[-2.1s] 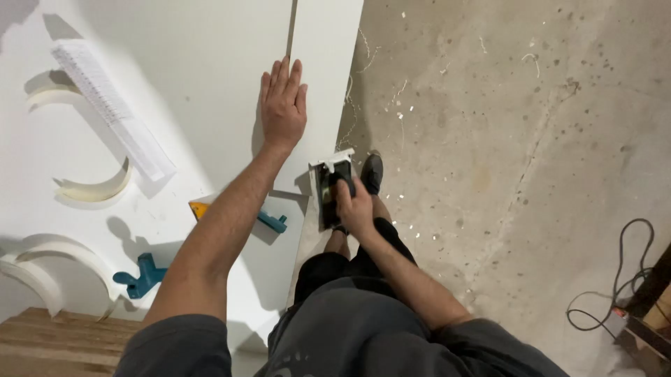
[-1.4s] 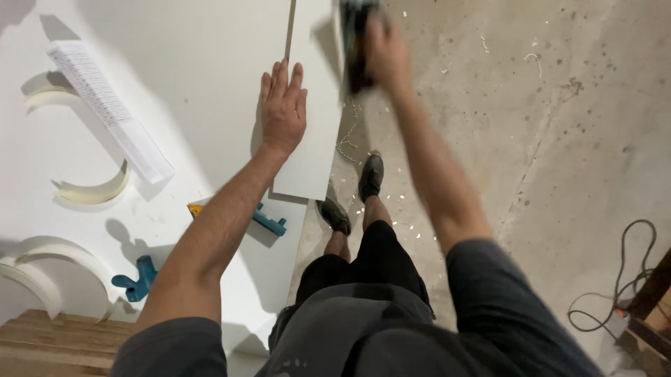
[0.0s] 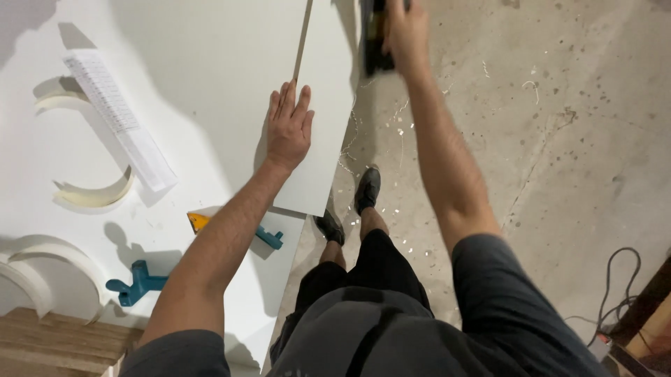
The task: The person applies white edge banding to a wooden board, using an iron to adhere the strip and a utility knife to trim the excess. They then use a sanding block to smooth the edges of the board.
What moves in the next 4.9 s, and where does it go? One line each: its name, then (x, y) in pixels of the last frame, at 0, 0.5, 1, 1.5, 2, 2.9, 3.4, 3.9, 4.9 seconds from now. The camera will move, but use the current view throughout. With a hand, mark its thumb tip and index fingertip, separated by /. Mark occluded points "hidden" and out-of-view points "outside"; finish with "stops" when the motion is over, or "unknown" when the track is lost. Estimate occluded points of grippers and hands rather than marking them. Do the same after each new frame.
black hand sanding block: (379, 29) (357, 96) (255, 309) stops
yellow blade scraper: (198, 221) (198, 221) (198, 221) (192, 219) (303, 255) (317, 223) (331, 181) (360, 90) (393, 76)
long white board: (324, 103) (319, 110) (317, 123) (319, 121) (322, 117) (325, 114) (326, 107) stops
right hand: outside/(389, 21) (372, 60)/(372, 79) (233, 314)/(245, 302) (236, 252)/(234, 261) (300, 267)/(296, 269) (315, 227)/(305, 231) (330, 184)/(319, 189) (359, 92)/(347, 97) (402, 82)/(395, 77)

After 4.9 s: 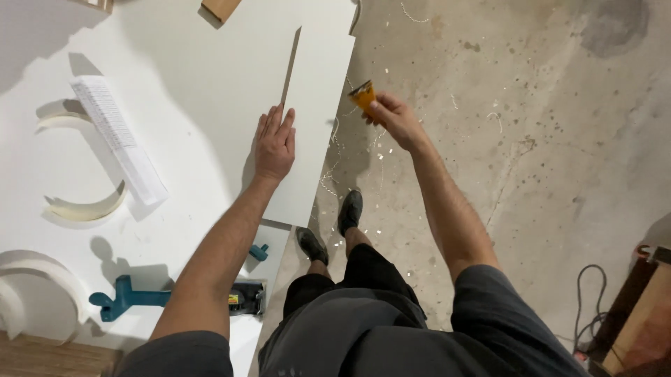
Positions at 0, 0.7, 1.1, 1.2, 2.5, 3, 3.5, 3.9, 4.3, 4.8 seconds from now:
black hand sanding block: (240, 298) (240, 298) (240, 298) (240, 298) hidden (321, 255) (321, 186) (308, 234) (309, 226) (311, 229)
yellow blade scraper: (366, 99) (341, 157) (323, 160) (322, 167) hidden (244, 285) stops
left hand: (293, 128)/(294, 109) (321, 149)/(312, 119) (300, 135)/(305, 117) (299, 134)/(305, 118) (294, 135)/(299, 118) (295, 130)/(299, 114) (287, 127)/(286, 104) (283, 125)/(285, 103) (278, 125)/(284, 105) (277, 128)/(286, 106)
right hand: (373, 104)/(367, 100) (346, 162)/(344, 149) (322, 159)/(321, 155) (320, 162)/(318, 161) (223, 296)/(216, 297) (338, 259)/(340, 250) (333, 174)/(335, 170) (321, 214)/(325, 208) (314, 220)/(321, 210) (313, 226)/(321, 218)

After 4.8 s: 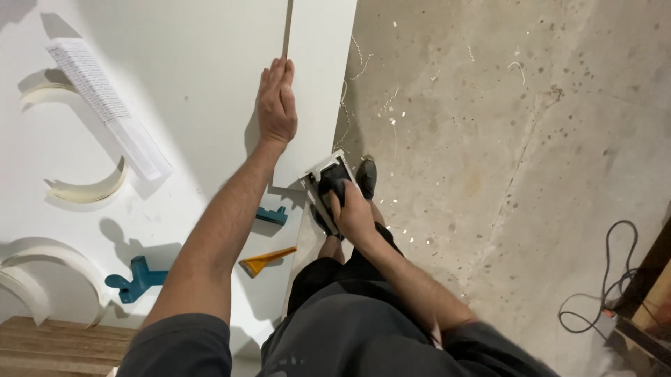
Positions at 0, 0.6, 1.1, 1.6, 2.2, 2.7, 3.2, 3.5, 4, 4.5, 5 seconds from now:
black hand sanding block: (332, 194) (360, 43) outside (347, 73) (328, 176) (329, 197) (329, 219) (330, 232) (278, 275) (223, 321) (223, 321)
long white board: (312, 82) (316, 74) (314, 76) (312, 75) (314, 86) (314, 77) (309, 82) (313, 85) (315, 81) (314, 91) (295, 71)
left hand: (284, 86)/(291, 61) (296, 89)/(295, 61) (291, 87)/(293, 60) (289, 87)/(294, 60) (287, 87)/(294, 60) (285, 85)/(292, 59) (282, 90)/(291, 65) (283, 89)/(290, 65) (287, 87)/(293, 62) (293, 91)/(293, 65) (312, 96)/(299, 96)
right hand: (332, 193)/(339, 184) (370, 40)/(373, 37) outside unknown

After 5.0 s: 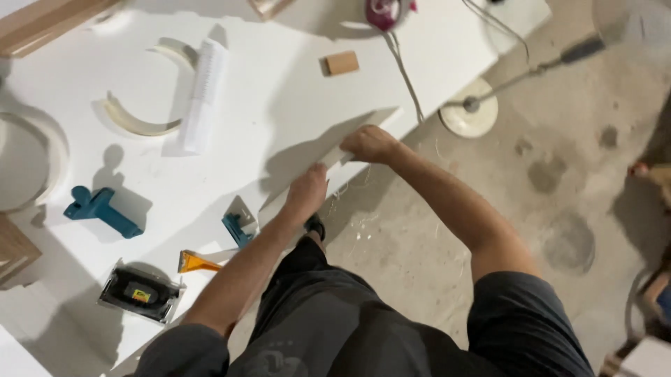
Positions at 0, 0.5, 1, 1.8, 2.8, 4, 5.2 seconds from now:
long white board: (331, 162) (316, 169) (352, 147) (350, 144) (346, 154) (269, 37) outside
left hand: (330, 183)/(322, 177) (264, 214)/(260, 216) (320, 183)/(309, 175) (339, 157)/(333, 156) (308, 205)/(298, 206) (274, 59)/(273, 82) (212, 176)/(217, 177)
right hand: (346, 160)/(346, 151) (347, 154)/(339, 142) (381, 120)/(371, 115) (369, 126)/(362, 120) (383, 123)/(384, 105) (349, 102)/(337, 98) (220, 17)/(223, 29)

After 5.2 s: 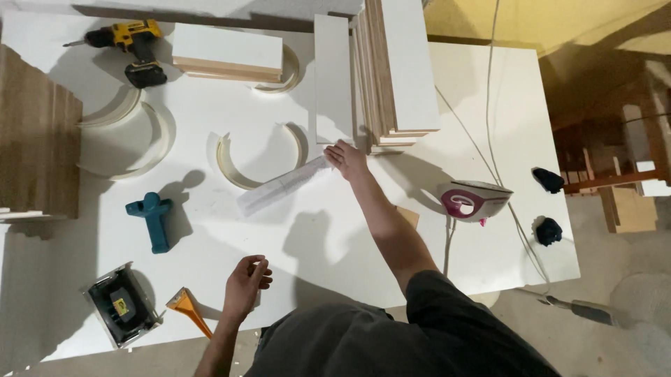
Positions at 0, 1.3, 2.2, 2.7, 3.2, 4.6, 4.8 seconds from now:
long white board: (333, 81) (343, 97) stops
long white board: (409, 58) (331, 155) (321, 194) (296, 190) (292, 192) (320, 161) (307, 166)
left hand: (265, 263)/(266, 261) (353, 192)/(356, 182) (405, 213)/(416, 194) (370, 220)/(390, 199) (354, 235)/(381, 210) (355, 219)/(330, 205) (360, 226)/(332, 213)
right hand: (342, 140)/(338, 146) (404, 263)/(405, 242) (432, 300)/(434, 292) (404, 314)/(386, 306) (398, 320)/(378, 321) (402, 267)/(397, 283) (392, 256)/(379, 267)

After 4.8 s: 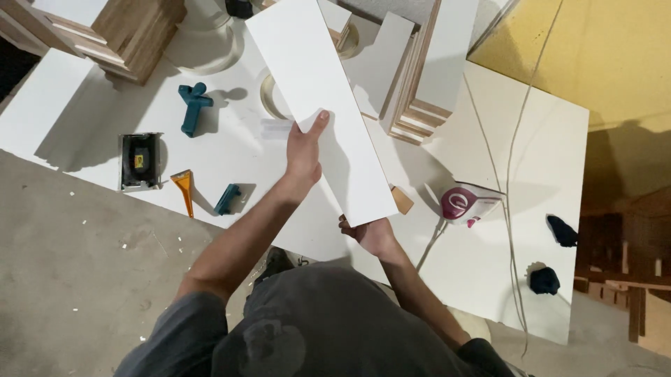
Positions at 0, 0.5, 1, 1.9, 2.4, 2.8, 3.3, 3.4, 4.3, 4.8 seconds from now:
long white board: (323, 110) (314, 113) (313, 135) (299, 193) (314, 189) stops
left hand: (326, 105)/(313, 105) (321, 108)/(305, 109) (218, 95)/(235, 98) (254, 206)/(244, 202) (248, 207)/(242, 195) (251, 207)/(243, 199) (251, 207)/(244, 197) (252, 207)/(245, 198) (272, 119)/(273, 124) (277, 108)/(275, 106)
right hand: (360, 199)/(344, 205) (386, 173)/(373, 174) (360, 198)/(371, 199) (353, 188)/(357, 182) (293, 220)/(287, 192) (317, 205)/(320, 180) (277, 219)/(264, 193) (333, 202)/(329, 179) (326, 224)/(330, 235) (304, 208)/(303, 209)

